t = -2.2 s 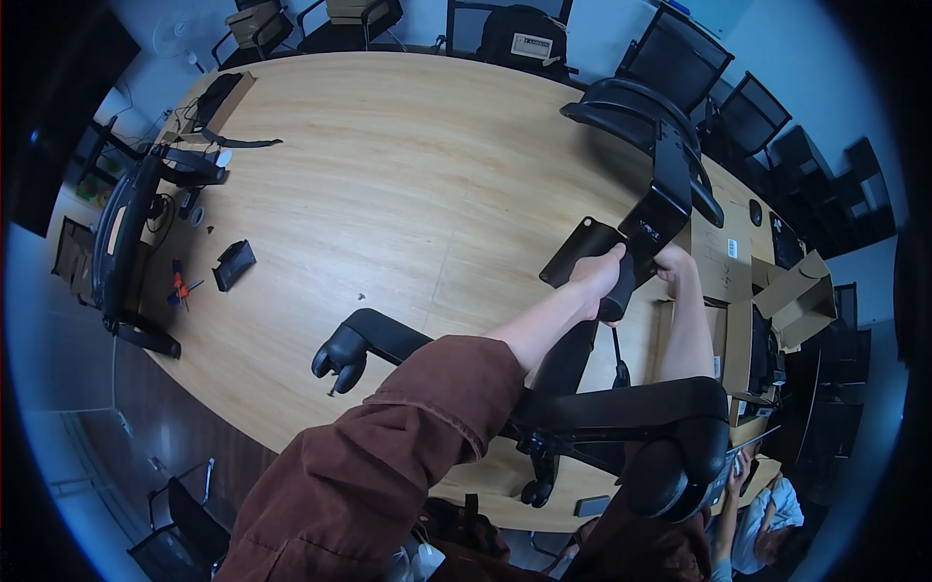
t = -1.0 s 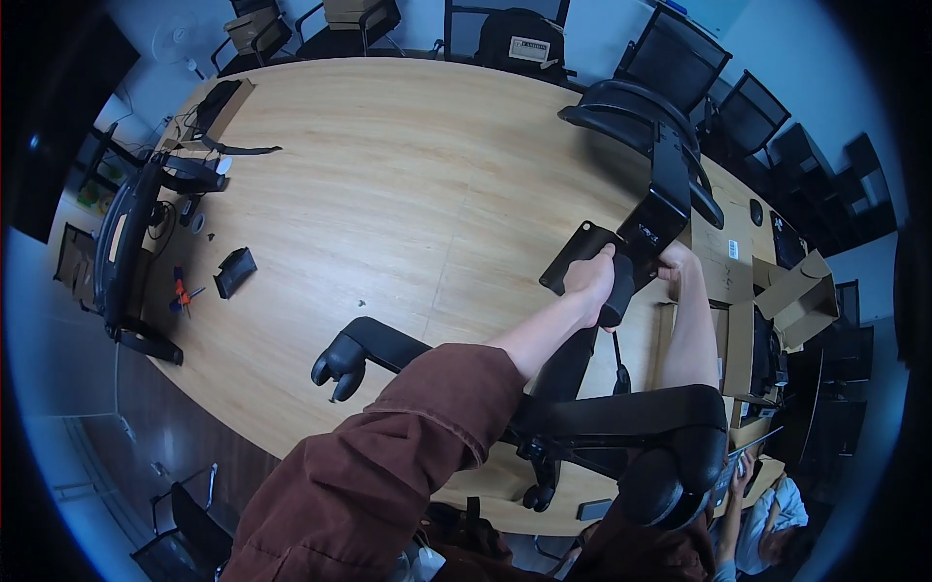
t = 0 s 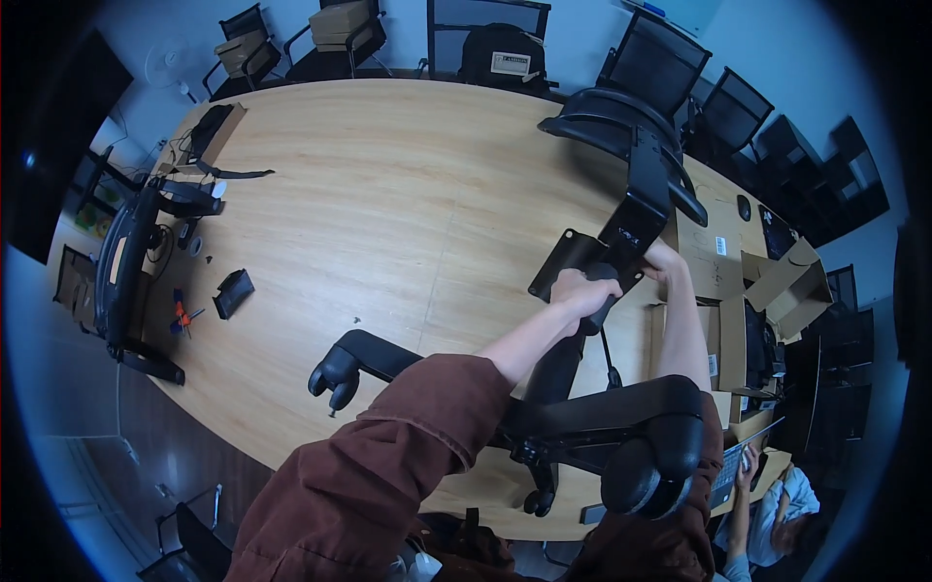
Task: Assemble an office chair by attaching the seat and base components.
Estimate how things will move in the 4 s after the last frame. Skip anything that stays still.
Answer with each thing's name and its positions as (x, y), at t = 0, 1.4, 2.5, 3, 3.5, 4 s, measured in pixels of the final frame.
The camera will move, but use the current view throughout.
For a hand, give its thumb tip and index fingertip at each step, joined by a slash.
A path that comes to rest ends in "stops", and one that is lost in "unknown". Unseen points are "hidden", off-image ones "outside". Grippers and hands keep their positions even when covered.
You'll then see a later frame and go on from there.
left hand: (614, 288)/(594, 290) (605, 274)/(595, 278) (599, 258)/(611, 276) (600, 253)/(603, 278) stops
right hand: (619, 241)/(614, 240) (648, 254)/(647, 259) (620, 292)/(619, 262) (629, 240)/(620, 239) (595, 235)/(597, 237) (595, 236)/(589, 233)

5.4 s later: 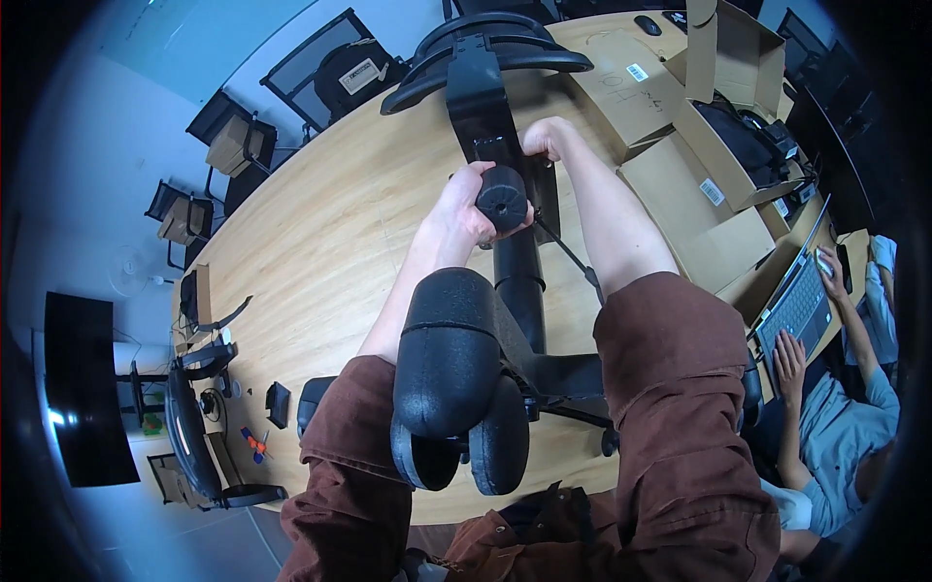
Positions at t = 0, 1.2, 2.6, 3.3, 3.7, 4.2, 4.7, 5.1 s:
black cylindrical tension knob: (501, 199) (505, 215) (509, 221) (508, 219) stops
right hand: (518, 160)/(511, 171) (499, 160)/(498, 167) (506, 169)/(502, 172) stops

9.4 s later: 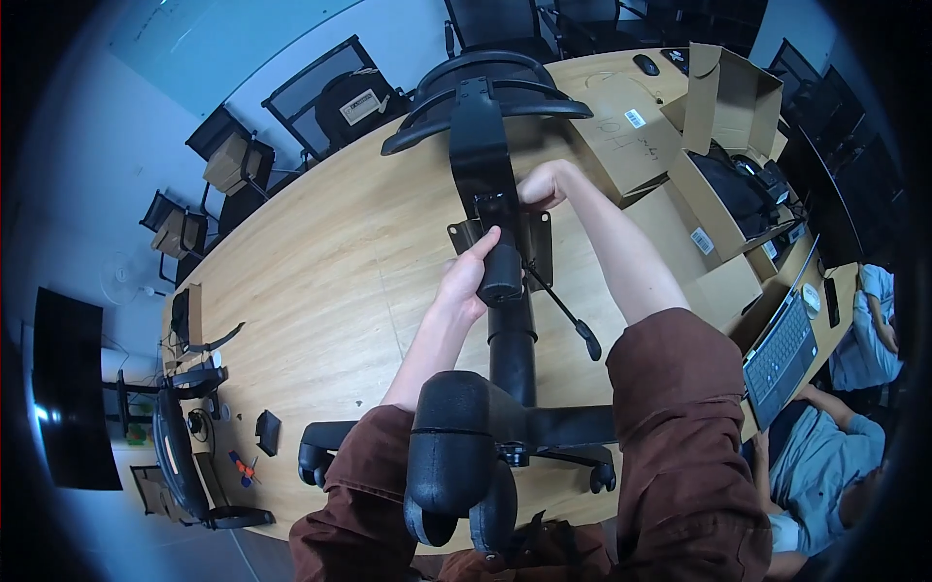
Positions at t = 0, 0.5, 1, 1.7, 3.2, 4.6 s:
left hand: (497, 227)/(506, 247) (498, 227)/(506, 248) (497, 228)/(507, 247) (483, 258)/(512, 263) (487, 246)/(515, 261) (523, 251)/(497, 272)
right hand: (499, 212)/(496, 216) (502, 215)/(499, 219) (505, 214)/(500, 218) (503, 217)/(499, 218) (499, 221)/(496, 222) (536, 189)/(557, 219)

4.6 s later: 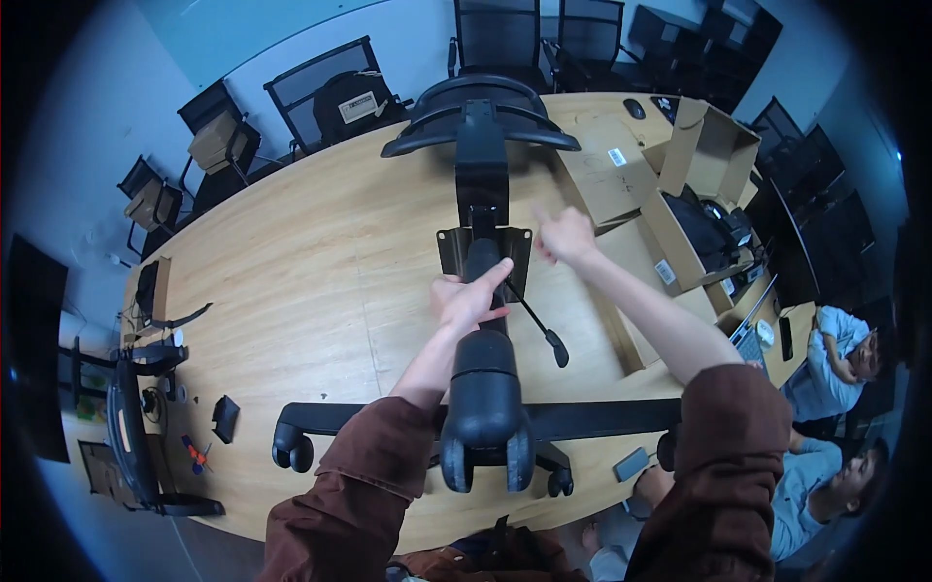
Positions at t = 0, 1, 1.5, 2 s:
left hand: (507, 261)/(478, 279) (472, 259)/(499, 271) (509, 269)/(493, 284) (472, 266)/(512, 280)
right hand: (523, 208)/(537, 239) (485, 235)/(493, 249) (480, 242)/(490, 248) (479, 238)/(486, 243)

